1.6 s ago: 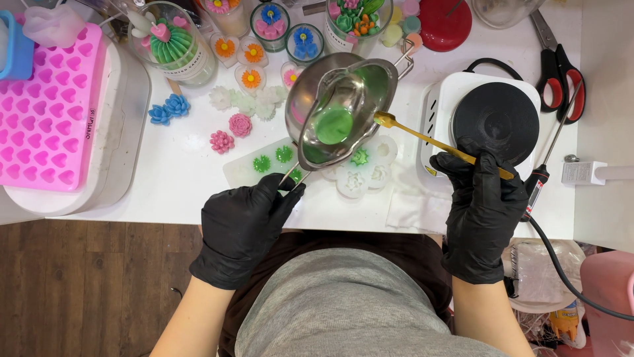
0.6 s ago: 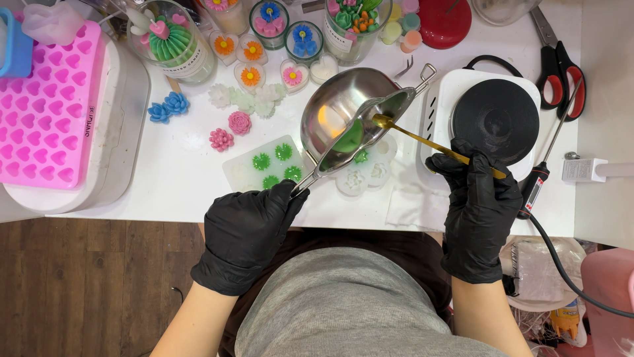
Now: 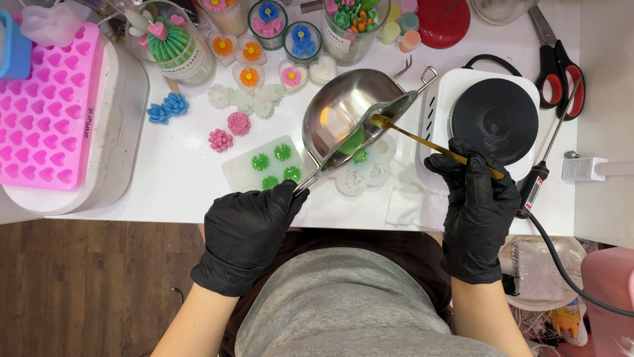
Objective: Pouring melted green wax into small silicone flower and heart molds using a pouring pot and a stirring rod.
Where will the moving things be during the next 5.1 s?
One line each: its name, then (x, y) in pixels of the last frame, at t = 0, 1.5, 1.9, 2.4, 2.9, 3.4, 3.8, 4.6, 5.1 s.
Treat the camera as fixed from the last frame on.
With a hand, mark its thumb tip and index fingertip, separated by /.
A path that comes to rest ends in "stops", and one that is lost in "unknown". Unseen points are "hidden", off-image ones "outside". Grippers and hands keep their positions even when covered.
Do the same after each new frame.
steel pouring pot: (355, 119) (332, 107) (335, 103) (343, 109) (326, 103) (310, 91) (238, 102) (168, 122) (157, 107)
long gold stirring spoon: (436, 147) (437, 149) (432, 160) (437, 158) (452, 142) (382, 124) (292, 127) (218, 128) (206, 107)
pink silicone heart mold: (42, 110) (42, 110) (42, 110) (42, 110) (42, 110) (42, 110) (42, 110) outside outside
left hand: (295, 195)/(287, 189) (293, 196)/(285, 184) (294, 195)/(284, 180) (296, 193)/(284, 179) (290, 193)/(283, 181) (276, 192)/(263, 179) (222, 207)/(210, 197) (177, 219)/(160, 208) (178, 204)/(162, 196)
right hand: (478, 162)/(466, 150) (486, 165)/(471, 154) (478, 157)/(461, 153) (478, 164)/(471, 159) (504, 154)/(490, 149) (419, 132)/(401, 116) (407, 107)/(379, 89) outside outside

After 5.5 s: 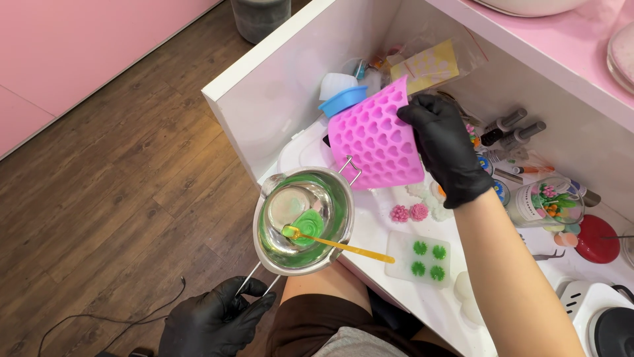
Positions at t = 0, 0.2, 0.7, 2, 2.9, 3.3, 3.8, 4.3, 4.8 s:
steel pouring pot: (303, 220) (304, 222) (292, 215) (300, 218) (305, 217) (307, 214) (311, 212) (312, 209) (350, 196)
long gold stirring spoon: (340, 246) (340, 245) (333, 238) (338, 244) (341, 244) (342, 240) (346, 239) (346, 237) (375, 225)
pink silicone heart mold: (376, 139) (391, 148) (396, 214) (370, 214) (374, 219) (374, 217) (366, 243) stops
blue wax succulent: (324, 229) (324, 229) (324, 229) hidden (371, 170) (369, 161) (366, 158) (366, 158) hidden
left hand: (269, 305)/(262, 287) (272, 305)/(265, 288) (258, 306)/(255, 286) (271, 303)/(265, 287) (274, 298)/(268, 279) (273, 299)/(271, 275) (279, 290)/(271, 272) (281, 286)/(275, 268) (312, 270)/(301, 252)
right hand: (401, 113)/(398, 117) (416, 127)/(408, 124) (418, 208)/(424, 214) (368, 217)/(383, 179) (360, 191)/(370, 171) (358, 187)/(365, 160) (376, 187)/(383, 175) (379, 188)/(380, 174) (398, 263)/(401, 233)

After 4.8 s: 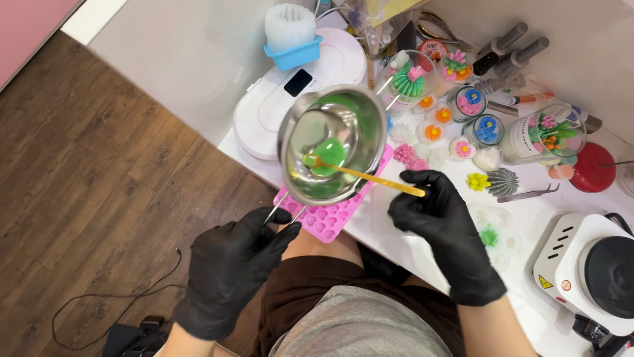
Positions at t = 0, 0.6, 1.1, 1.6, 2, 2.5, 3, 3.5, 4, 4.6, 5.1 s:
steel pouring pot: (333, 145) (364, 136) (363, 135) (353, 131) (353, 130) (351, 125) (352, 126) (351, 128) (354, 131) (369, 139) (356, 131)
long gold stirring spoon: (367, 177) (414, 168) (409, 174) (415, 180) (419, 190) (418, 193) (416, 191) (416, 191) (427, 186) (404, 174) (422, 189)
left hand: (293, 232)/(279, 213) (327, 210)/(314, 198) (329, 209)/(315, 196) (321, 202)/(308, 190) (318, 202)/(306, 190) (316, 203)/(304, 187) (316, 204)/(304, 188) (317, 205)/(305, 189) (320, 206)/(307, 191) (328, 210)/(316, 196) (322, 203)/(307, 190)
right hand: (392, 218)/(396, 184) (447, 178)/(434, 168) (449, 184)/(434, 173) (456, 190)/(440, 181) (458, 200)/(443, 190) (452, 204)/(445, 192) (451, 203)/(444, 191) (449, 202)/(440, 192) (469, 198)/(456, 187) (441, 188)/(430, 174) (461, 201)/(446, 190)

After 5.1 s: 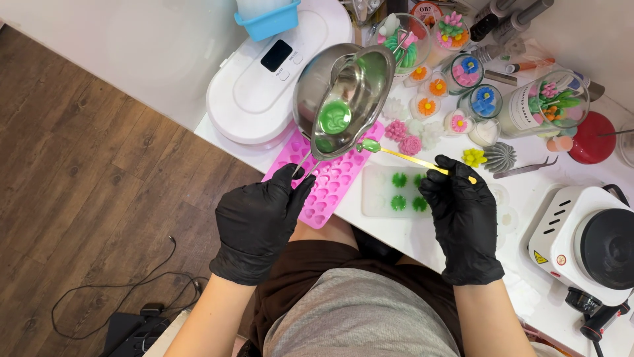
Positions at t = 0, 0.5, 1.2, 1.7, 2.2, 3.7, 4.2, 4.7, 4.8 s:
long gold stirring spoon: (419, 162) (416, 161) (415, 159) (402, 138) (404, 150) (429, 143) (397, 138) (423, 155) (423, 157)
right hand: (461, 171)/(444, 161) (455, 171)/(444, 162) (454, 168)/(442, 159) (439, 154)/(431, 142) (445, 162)/(429, 150) (474, 161)/(460, 145) (437, 152)/(423, 138) (464, 167)/(450, 156) (463, 168)/(448, 157)

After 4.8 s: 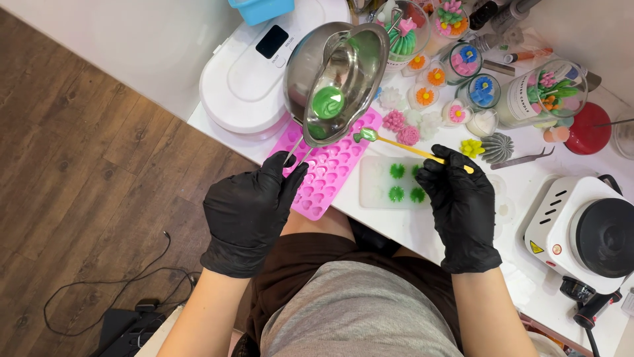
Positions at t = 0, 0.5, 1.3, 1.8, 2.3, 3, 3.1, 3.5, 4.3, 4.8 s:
steel pouring pot: (336, 83) (336, 86) (341, 93) (345, 95) (335, 83) (336, 83) (336, 83) (337, 85) (338, 97) (337, 90)
long gold stirring spoon: (417, 151) (412, 151) (423, 136) (393, 132) (413, 153) (410, 152) (410, 153) (414, 149) (382, 136) (402, 154)
right hand: (456, 162)/(442, 150) (450, 163)/(441, 154) (465, 153)/(452, 138) (432, 145)/(418, 132) (454, 166)/(437, 153) (445, 165)/(433, 153) (446, 164)/(434, 153) (448, 162)/(437, 149) (419, 148)/(407, 135) (445, 165)/(428, 153)

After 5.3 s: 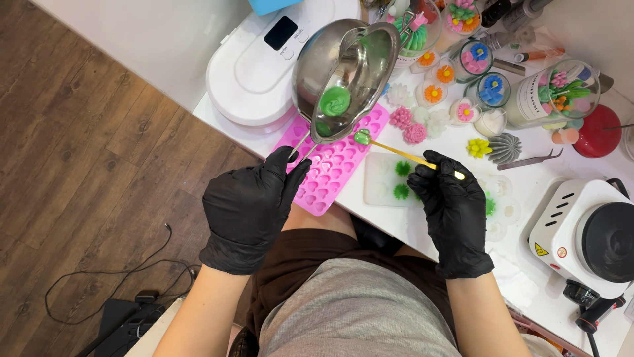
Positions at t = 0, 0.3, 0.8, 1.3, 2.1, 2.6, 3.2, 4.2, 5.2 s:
steel pouring pot: (346, 79) (347, 78) (348, 78) (352, 86) (348, 86) (348, 81) (348, 80) (360, 89) (351, 77)
long gold stirring spoon: (409, 156) (408, 156) (407, 154) (416, 127) (405, 149) (411, 158) (407, 158) (412, 124) (412, 156)
left hand: (306, 162)/(287, 146) (307, 162)/(287, 146) (307, 162)/(287, 146) (309, 168)/(289, 153) (307, 166)/(287, 152) (306, 164)/(286, 148) (306, 163)/(285, 149) (315, 172)/(293, 156) (305, 164)/(283, 150)
right hand: (447, 169)/(434, 156) (444, 168)/(435, 157) (446, 166)/(433, 156) (456, 143)/(448, 131) (447, 163)/(433, 150) (448, 169)/(434, 158) (443, 170)/(434, 159) (450, 143)/(444, 128) (451, 169)/(437, 155)

